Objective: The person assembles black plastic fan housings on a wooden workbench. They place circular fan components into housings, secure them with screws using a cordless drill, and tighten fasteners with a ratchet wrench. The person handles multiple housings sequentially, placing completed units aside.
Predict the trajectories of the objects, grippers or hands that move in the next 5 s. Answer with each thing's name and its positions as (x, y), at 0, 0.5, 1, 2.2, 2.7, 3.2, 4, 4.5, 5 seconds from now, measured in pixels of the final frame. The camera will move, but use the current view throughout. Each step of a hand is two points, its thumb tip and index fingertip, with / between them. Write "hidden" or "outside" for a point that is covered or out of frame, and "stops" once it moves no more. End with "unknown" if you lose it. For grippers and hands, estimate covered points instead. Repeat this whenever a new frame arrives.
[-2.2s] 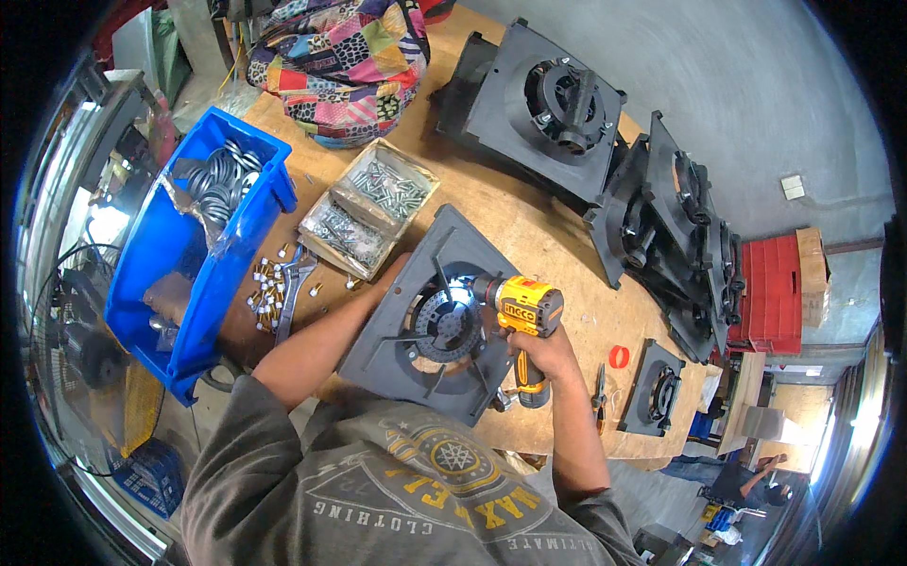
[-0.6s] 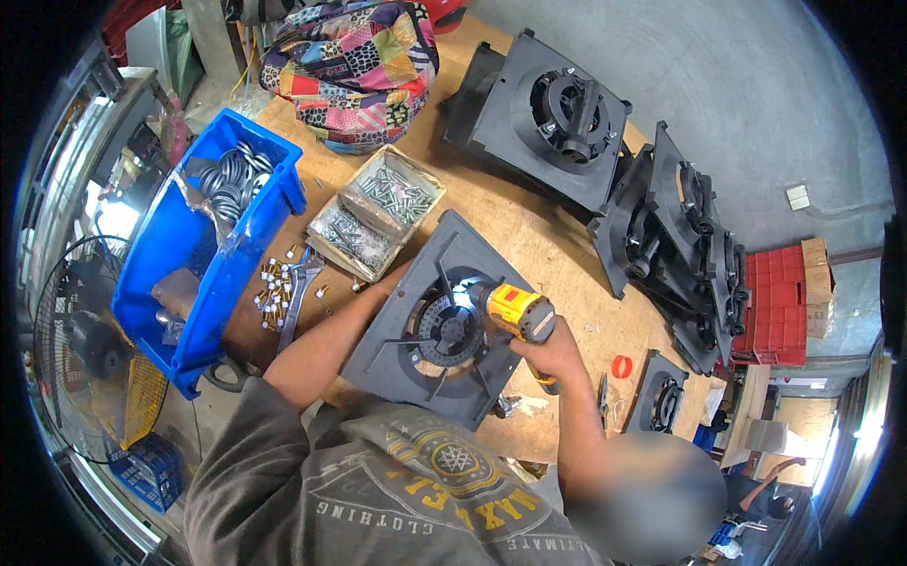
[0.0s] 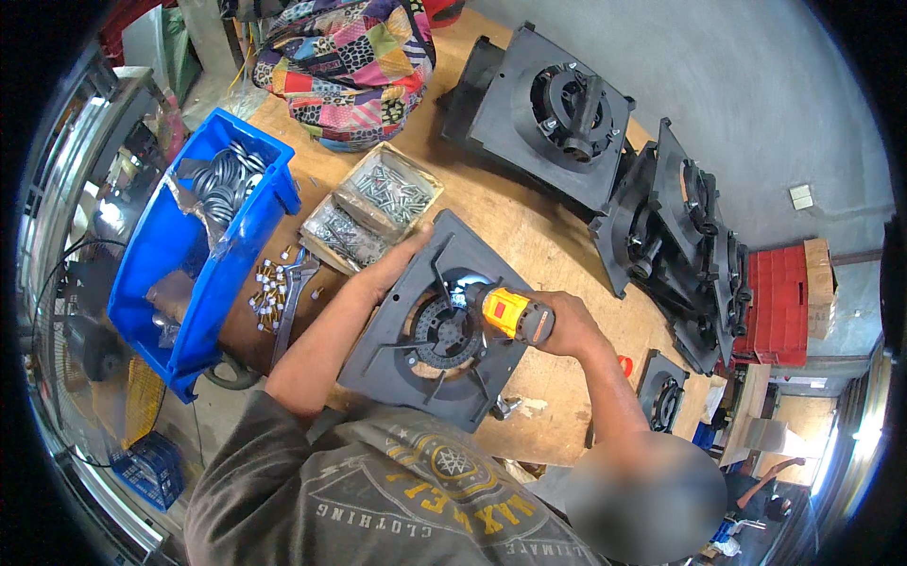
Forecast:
black square housing with round burner grate: (439, 325) (440, 325) (445, 319) (462, 292) (460, 288) (470, 309) (473, 309) (472, 315) (472, 321)
yellow and black cordless drill: (516, 316) (516, 312) (566, 366) (587, 401) (587, 401) (577, 395) (584, 386) (520, 335) (512, 326)
left hand: (433, 223)/(460, 246) (443, 245)/(453, 263) (434, 294)/(399, 238) (515, 272)/(553, 248) (531, 343)/(540, 338) (337, 337)/(329, 319) (413, 306)/(419, 306) (446, 317)/(461, 319) (450, 316)/(471, 322)
right hand: (522, 335)/(517, 301) (522, 334)/(510, 295) (554, 385)/(579, 358) (531, 409)/(545, 398) (540, 413)/(553, 400) (579, 410)/(591, 387) (572, 404)/(569, 387) (518, 353)/(511, 338) (518, 354)/(518, 330)

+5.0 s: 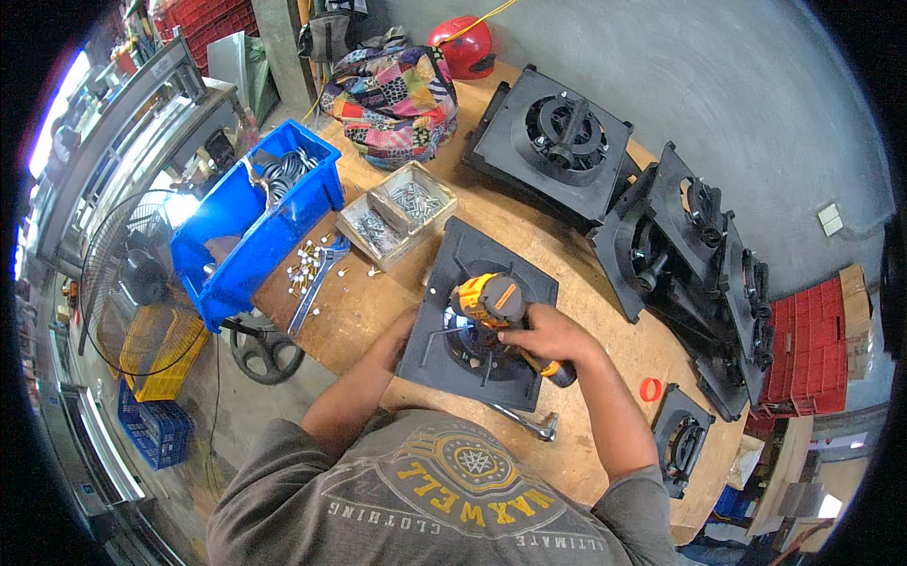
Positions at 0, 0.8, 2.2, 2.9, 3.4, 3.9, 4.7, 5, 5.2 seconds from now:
yellow and black cordless drill: (499, 311) (502, 304) (508, 302) (489, 289) (493, 295) (496, 297) (544, 344) (611, 402) (595, 421)
left hand: (451, 307)/(472, 317) (453, 300)/(478, 316) (442, 274)/(440, 288) (440, 276)/(437, 285) (439, 275)/(438, 281) (440, 273)/(438, 279) (425, 291)/(423, 273) (414, 305)/(454, 299) (420, 307)/(454, 307)
right hand: (504, 340)/(511, 324) (505, 330)/(512, 314) (509, 331)/(512, 312) (518, 314)/(515, 294) (515, 315)/(514, 294) (518, 312)/(515, 290) (555, 358)/(545, 323) (589, 415)/(613, 394) (579, 432)/(600, 411)

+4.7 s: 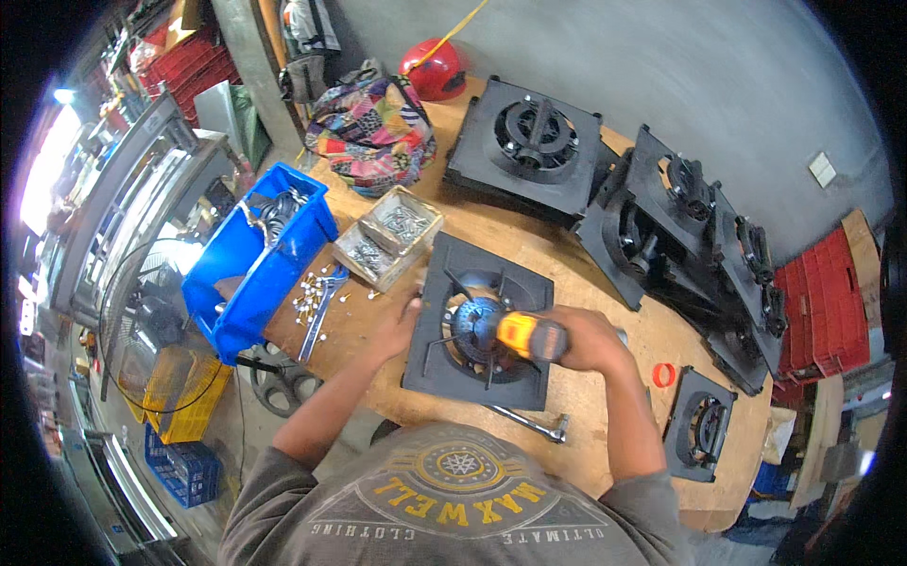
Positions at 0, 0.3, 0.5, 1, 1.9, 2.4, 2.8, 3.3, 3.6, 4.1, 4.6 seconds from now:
black square housing with round burner grate: (479, 323) (483, 325) (486, 328) (459, 315) (449, 309) (453, 310) (438, 311) (445, 310) stops
yellow and black cordless drill: (527, 337) (617, 391) (603, 412) (604, 424) stops
steel ratchet wrench: (530, 422) (530, 422) (530, 422) (517, 417) (461, 321) (475, 298) (345, 303) (470, 291) (527, 311) (348, 306) (443, 297)
left hand: (421, 306)/(419, 289) (413, 321)/(450, 310) (418, 321)/(450, 317) (485, 292)/(462, 281) (485, 288)/(482, 285) (486, 281)/(489, 280) (486, 284)/(490, 284) (480, 282)/(489, 276) (479, 281)/(487, 277) (477, 282)/(487, 272) (473, 283)/(480, 268)
right hand: (554, 353)/(538, 321) (603, 408)/(625, 385) (596, 427)/(615, 404) (483, 407)/(492, 396) (495, 281)/(510, 292) (515, 261)/(522, 268) (393, 325)/(397, 311) (543, 262)/(533, 278) (626, 268)/(596, 274) (373, 336)/(399, 323) (522, 307)/(524, 300)

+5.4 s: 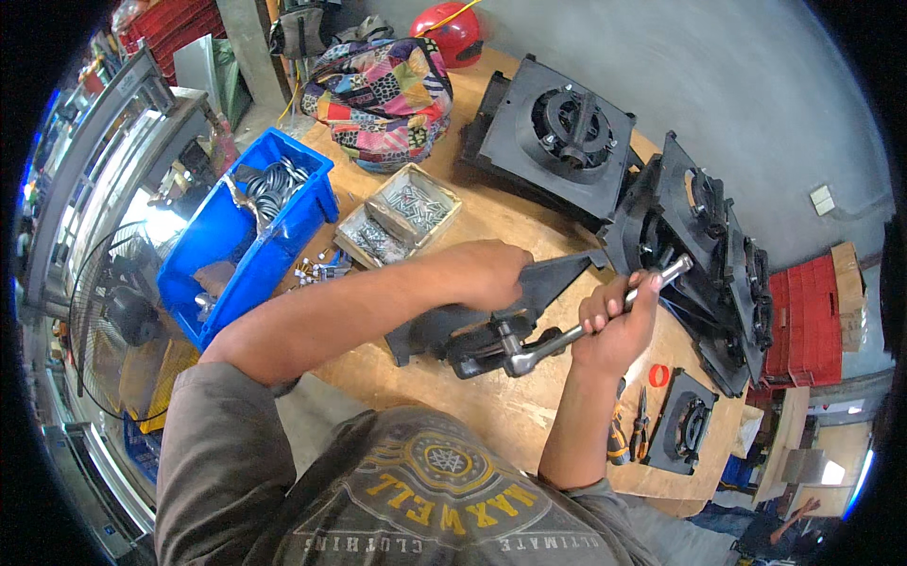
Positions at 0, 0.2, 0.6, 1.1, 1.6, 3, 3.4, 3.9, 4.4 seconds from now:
black square housing with round burner grate: (479, 320) (482, 313) (476, 285) (470, 277) (478, 281) (451, 329) (429, 349) (425, 346) (439, 375)
steel ratchet wrench: (592, 323) (589, 323) (586, 361) (565, 301) (544, 329) (608, 352) (565, 369) (573, 404) (579, 406)
left hand: (512, 291)/(516, 274) (510, 288)/(514, 272) (498, 255)/(495, 233) (482, 239)/(476, 225) (488, 240)/(480, 223) (374, 380)/(378, 330) (333, 407)/(349, 383) (462, 313)/(464, 297) (488, 353)/(488, 343)
right hand: (659, 282)/(630, 287) (659, 281)/(636, 286) (637, 325)/(616, 333) (566, 276)/(554, 286) (591, 319)/(580, 319) (666, 320)/(641, 306) (612, 343)/(587, 330) (612, 386)/(591, 371) (585, 413)/(560, 376)

